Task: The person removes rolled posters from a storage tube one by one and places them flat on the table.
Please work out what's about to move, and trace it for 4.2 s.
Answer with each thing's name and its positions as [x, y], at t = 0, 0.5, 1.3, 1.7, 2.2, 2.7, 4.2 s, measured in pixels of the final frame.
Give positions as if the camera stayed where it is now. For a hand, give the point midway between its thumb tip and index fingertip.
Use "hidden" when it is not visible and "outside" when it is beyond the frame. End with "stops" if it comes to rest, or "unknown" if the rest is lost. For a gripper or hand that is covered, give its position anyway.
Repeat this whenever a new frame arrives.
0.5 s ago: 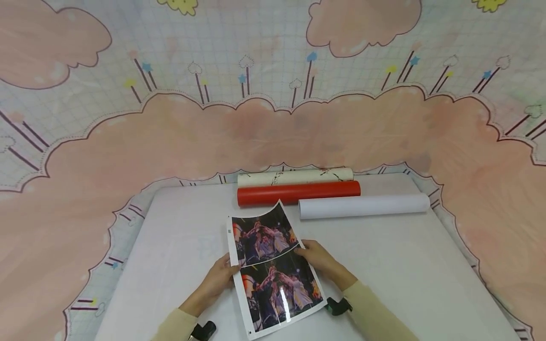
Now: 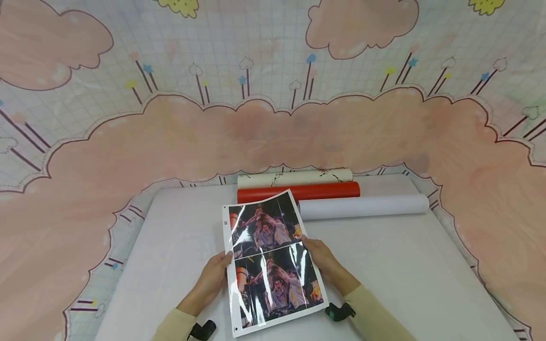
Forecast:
poster with two reddish concert photos: [269, 255] [268, 257] [270, 260] [265, 261] [264, 261] [243, 265] [195, 239]
left hand: [230, 250] [226, 245] [229, 262] [221, 267] [217, 268] [196, 271] [153, 242]
right hand: [294, 241] [293, 239] [291, 245] [288, 251] [291, 255] [273, 255] [228, 233]

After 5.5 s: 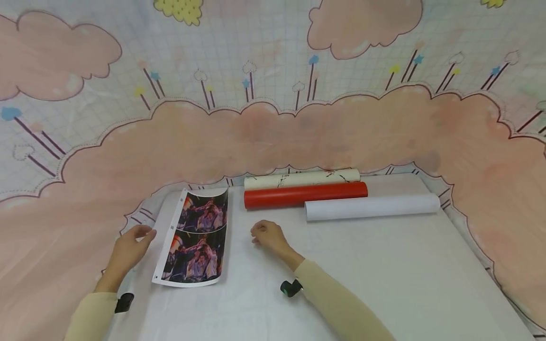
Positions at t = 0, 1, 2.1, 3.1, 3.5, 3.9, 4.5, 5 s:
left hand: [149, 231] [233, 233] [245, 198] [243, 196] [244, 198] [243, 196] [241, 190] [241, 206]
right hand: [247, 231] [287, 239] [327, 198] [355, 187] [354, 192] [355, 190] [364, 179] [377, 196]

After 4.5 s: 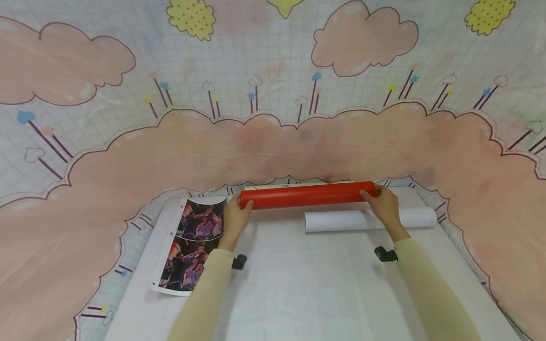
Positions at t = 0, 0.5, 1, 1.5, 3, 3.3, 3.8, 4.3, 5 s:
red storage tube: [307, 195] [313, 210] [319, 229] [316, 245] [324, 246] [327, 246] [334, 246] stops
left hand: [242, 197] [242, 213] [245, 229] [243, 246] [251, 252] [254, 252] [261, 252] stops
right hand: [363, 190] [375, 207] [382, 228] [376, 242] [310, 243] [296, 250] stops

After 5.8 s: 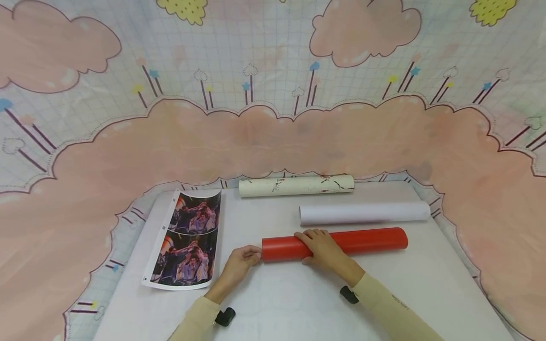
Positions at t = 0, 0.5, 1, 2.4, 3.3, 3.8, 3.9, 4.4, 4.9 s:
red storage tube: [334, 244] [336, 245] [336, 246] [339, 248] [354, 249] [365, 249] [367, 249] [372, 249] [383, 248]
poster with two bluish stage photos: hidden hidden [262, 254] [261, 253] [267, 253] [273, 254] [274, 254] [278, 255] [283, 255]
right hand: [293, 248] [294, 249] [294, 249] [296, 250] [310, 251] [321, 251] [323, 251] [329, 251] [338, 250]

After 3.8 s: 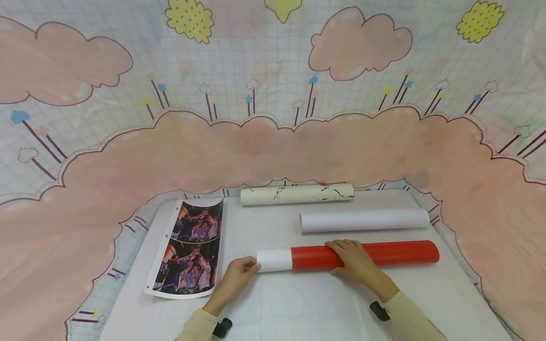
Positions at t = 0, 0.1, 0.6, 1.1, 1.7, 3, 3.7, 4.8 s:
red storage tube: [365, 255] [367, 255] [373, 255] [383, 253] [392, 252] [394, 243] [388, 248] [376, 244]
poster with two bluish stage photos: [275, 260] [276, 261] [280, 261] [284, 262] [287, 263] [281, 251] [267, 254] [246, 253]
left hand: [255, 266] [255, 266] [255, 266] [255, 267] [251, 270] [232, 258] [206, 259] [184, 262]
right hand: [322, 258] [324, 258] [330, 257] [339, 256] [349, 255] [358, 244] [354, 248] [342, 246]

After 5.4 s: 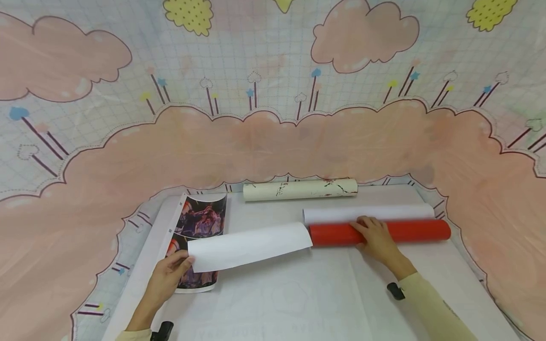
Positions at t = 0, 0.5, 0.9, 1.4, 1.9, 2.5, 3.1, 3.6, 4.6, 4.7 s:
red storage tube: [381, 233] [376, 224] [373, 217] stops
plain white tube: [369, 213] [364, 205] [363, 199] stops
poster with two bluish stage photos: [252, 247] [263, 252] [267, 250] [281, 256] [287, 257] [294, 257] [299, 259] [302, 261] stops
left hand: [189, 259] [201, 258] [206, 257] [217, 263] [225, 263] [232, 264] [242, 267] [246, 271] [237, 261] [235, 264]
right hand: [347, 234] [343, 226] [343, 219] [342, 216] [346, 216] [348, 247] [343, 261] [344, 256] [342, 253] [342, 252]

